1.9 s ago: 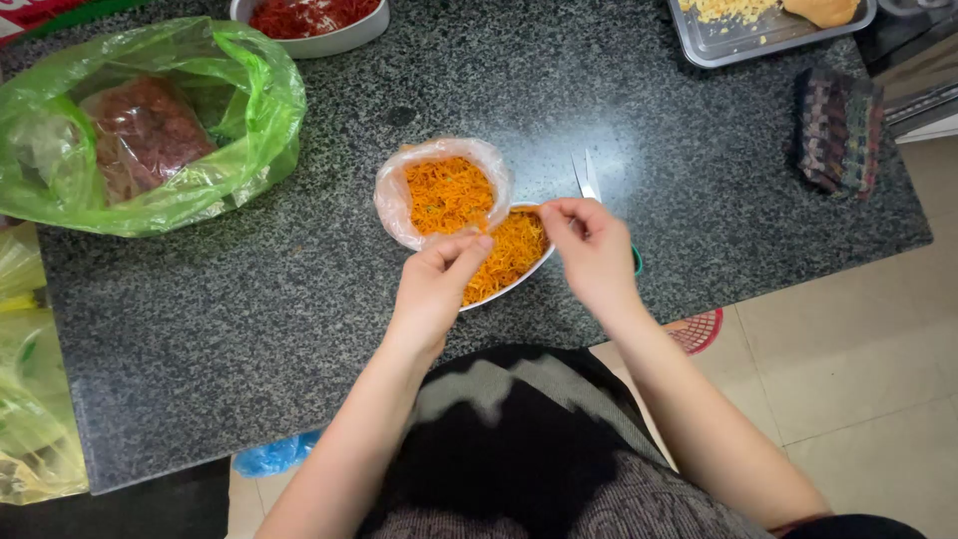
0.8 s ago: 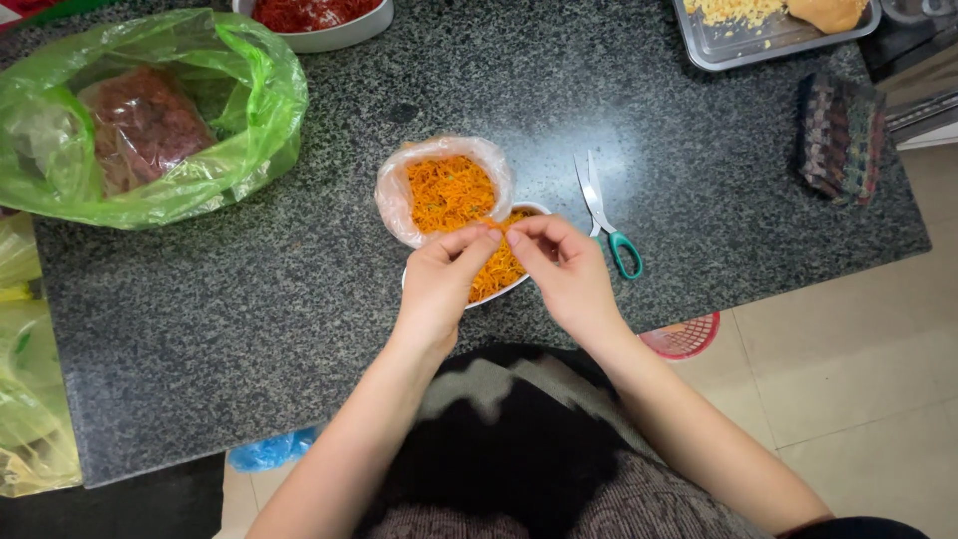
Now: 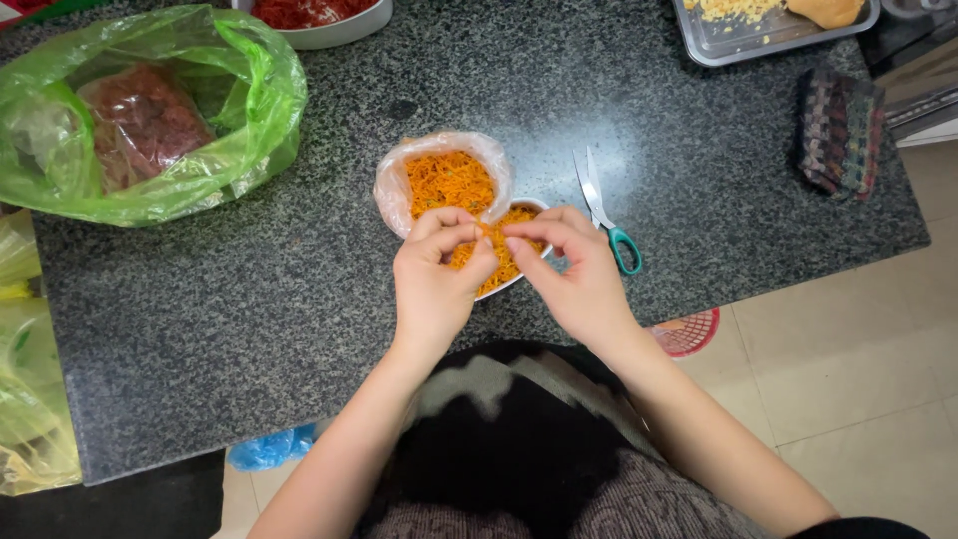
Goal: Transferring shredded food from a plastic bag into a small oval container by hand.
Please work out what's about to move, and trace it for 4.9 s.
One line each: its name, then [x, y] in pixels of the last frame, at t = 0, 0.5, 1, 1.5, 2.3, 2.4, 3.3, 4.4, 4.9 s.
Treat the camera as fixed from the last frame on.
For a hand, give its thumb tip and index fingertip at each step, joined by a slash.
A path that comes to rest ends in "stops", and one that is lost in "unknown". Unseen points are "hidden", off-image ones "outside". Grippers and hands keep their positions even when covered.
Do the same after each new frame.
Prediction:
pinch of orange shredded food: [493, 234] [502, 237] [535, 211] [523, 235] [518, 246] [519, 243] [522, 257] [509, 246] [523, 241]
left hand: [488, 246]/[489, 237] [498, 250]/[498, 246] [494, 255]/[494, 248] [511, 245]/[502, 241] [512, 250]/[511, 244] [512, 250]/[510, 245] [516, 261]/[516, 261] [499, 257]/[497, 252] [452, 287]/[442, 288]
right hand: [510, 245]/[504, 230] [510, 245]/[512, 233] [541, 217]/[532, 215] [528, 228]/[526, 228] [525, 256]/[525, 251] [525, 254]/[527, 246] [529, 263]/[528, 261] [518, 251]/[521, 243] [526, 244]/[537, 237]

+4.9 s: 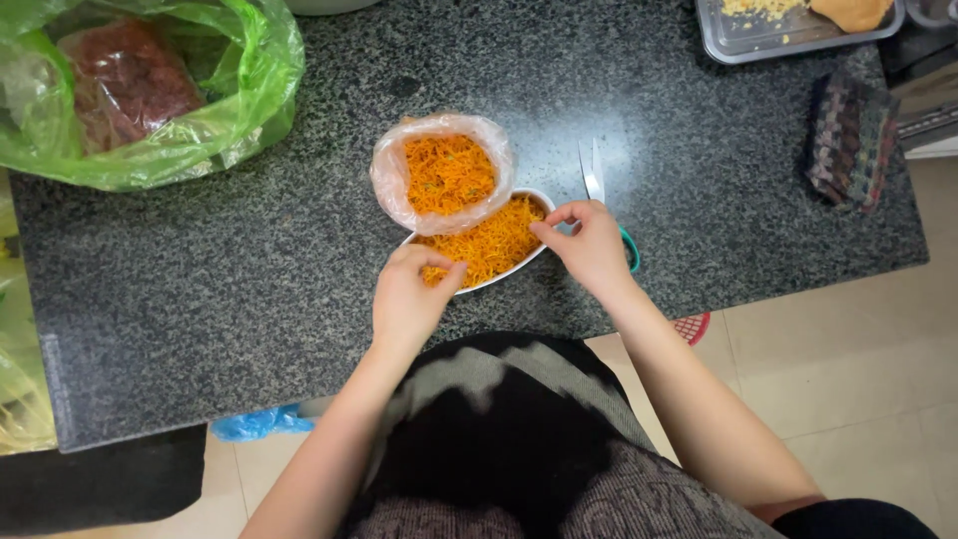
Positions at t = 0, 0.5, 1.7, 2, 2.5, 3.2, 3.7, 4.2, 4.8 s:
pinch of orange shredded food: hidden hidden [436, 149] [439, 173] [492, 208] [514, 209] [508, 207] [510, 209] [514, 213]
left hand: [460, 267]/[449, 267] [412, 285]/[394, 266] [422, 147]/[415, 149] [435, 176]/[432, 177] [484, 219]/[480, 211] [494, 233]/[491, 225] [491, 227]/[490, 220] [494, 222]/[491, 217] [497, 222]/[494, 215]
right hand: [538, 229]/[549, 223] [470, 273]/[473, 243] [531, 232]/[534, 226] [531, 226]/[531, 218] [503, 220]/[500, 208] [538, 202]/[534, 198] [536, 194]/[525, 188] [529, 202]/[529, 202] [534, 207]/[532, 211]

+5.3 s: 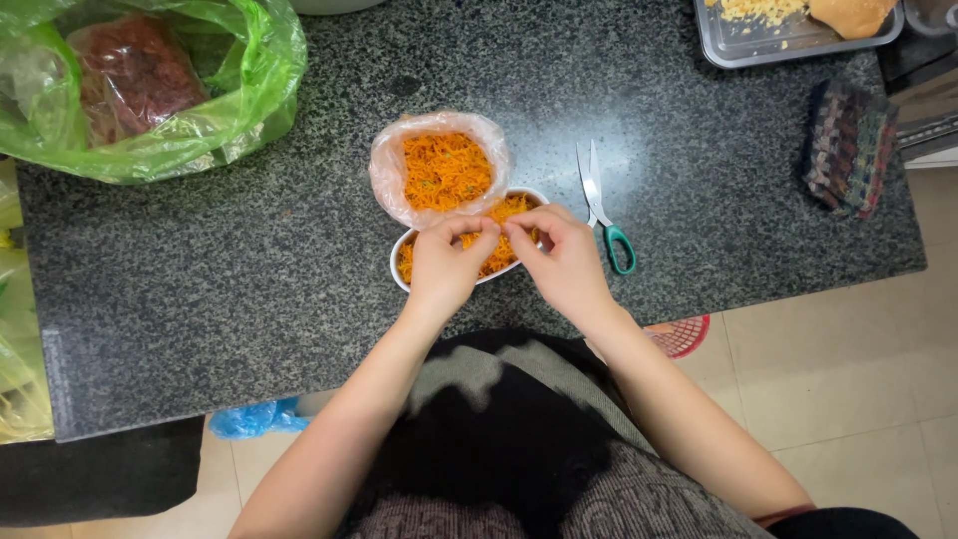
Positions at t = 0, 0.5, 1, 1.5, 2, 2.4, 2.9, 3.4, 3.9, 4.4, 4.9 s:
left hand: [494, 226]/[492, 221] [487, 237]/[492, 230] [493, 232]/[491, 226] [497, 245]/[495, 240] [497, 245]/[495, 242] [499, 235]/[497, 230] [496, 234]/[493, 229] [476, 228]/[475, 221] [497, 242]/[490, 237] [457, 174]/[460, 155] [461, 170]/[455, 144]
right hand: [510, 232]/[508, 225] [541, 217]/[542, 213] [519, 229]/[518, 223] [509, 232]/[507, 227] [515, 233]/[509, 232] [518, 232]/[509, 234] [503, 227]/[503, 227] [543, 208]/[538, 201] [523, 224]/[525, 215] [532, 233]/[528, 213] [535, 225]/[536, 219]

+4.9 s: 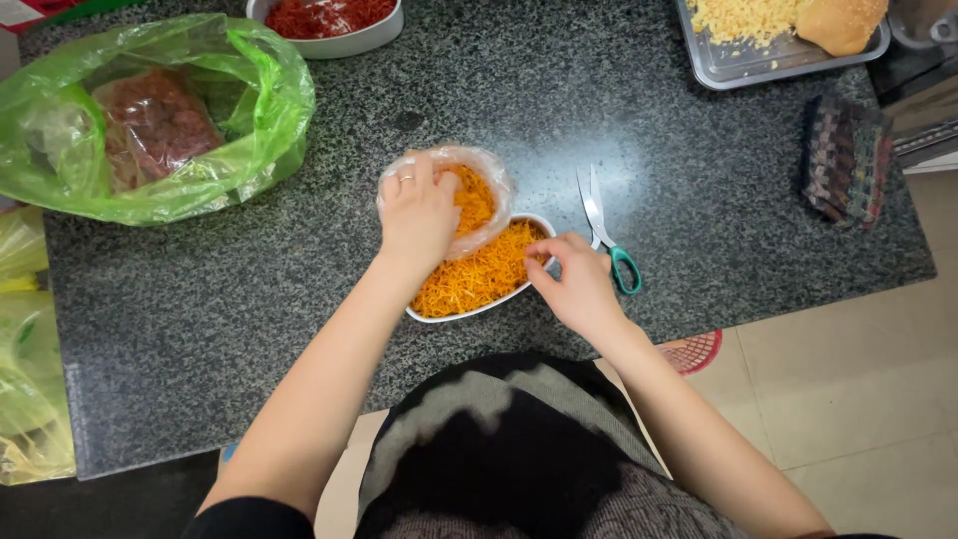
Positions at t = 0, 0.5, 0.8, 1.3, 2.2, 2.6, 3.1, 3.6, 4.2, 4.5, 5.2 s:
pinch of orange shredded food: hidden [447, 221] [440, 222] [442, 221] [417, 210] [425, 213] [435, 218] [448, 211] [443, 209] [444, 209] [458, 214]
left hand: [453, 212]/[445, 188] [435, 233]/[420, 226] [438, 250]/[419, 218] [423, 227]/[416, 216] [393, 208]/[404, 208] [416, 214]/[422, 211] [417, 218]/[410, 215] [437, 217]/[431, 214] [416, 211]/[413, 208] [414, 216]/[405, 210] [447, 228]/[450, 214]
right hand: [527, 262]/[529, 256] [461, 233]/[465, 205] [456, 232]/[458, 211] [461, 231]/[470, 212] [441, 219]/[438, 212] [436, 212]/[436, 209] [450, 212]/[453, 208] [459, 214]/[461, 209] [470, 213]/[462, 209] [467, 207]/[464, 205] [461, 205]/[459, 206]

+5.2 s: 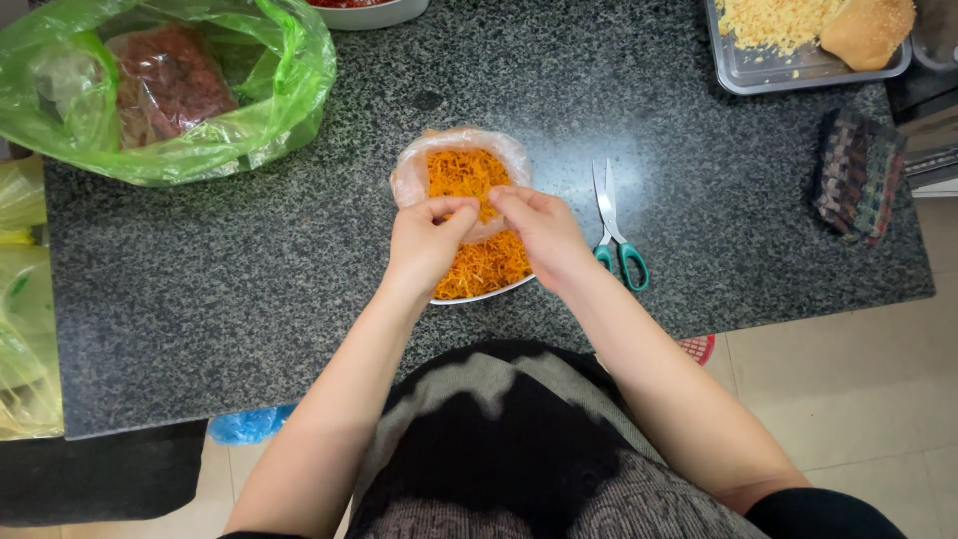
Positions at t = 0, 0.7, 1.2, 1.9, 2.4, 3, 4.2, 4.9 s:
pinch of orange shredded food: [486, 202] [502, 212] [502, 225] [504, 234] [527, 244] [514, 236] [519, 239] [520, 248]
left hand: [475, 215]/[478, 202] [479, 214]/[480, 207] [484, 218]/[491, 211] [493, 223]/[492, 218] [443, 194]/[436, 203] [504, 244]/[504, 238] [504, 247]/[514, 237] [514, 250]/[514, 243]
right hand: [491, 193]/[487, 195] [520, 214]/[511, 216] [518, 246]/[511, 246] [510, 255]/[512, 246] [531, 249]/[521, 245] [519, 244]/[520, 235] [529, 245]/[523, 245] [528, 257]/[522, 250]

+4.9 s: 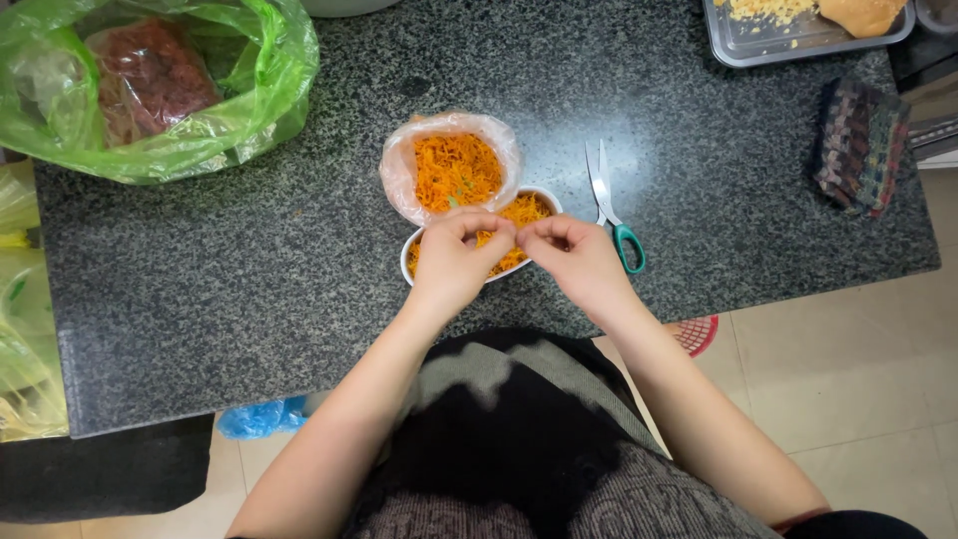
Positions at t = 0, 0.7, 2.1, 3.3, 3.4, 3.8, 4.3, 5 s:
left hand: [510, 236]/[510, 228] [511, 236]/[507, 231] [503, 240]/[508, 237] [511, 226]/[515, 221] [520, 229]/[519, 220] [500, 224]/[503, 223] [490, 227]/[496, 238] [513, 230]/[512, 221]
right hand: [524, 242]/[519, 235] [522, 236]/[519, 229] [534, 232]/[525, 223] [536, 225]/[530, 222] [536, 230]/[530, 226] [523, 248]/[521, 241] [545, 237]/[543, 231] [531, 239]/[525, 234]

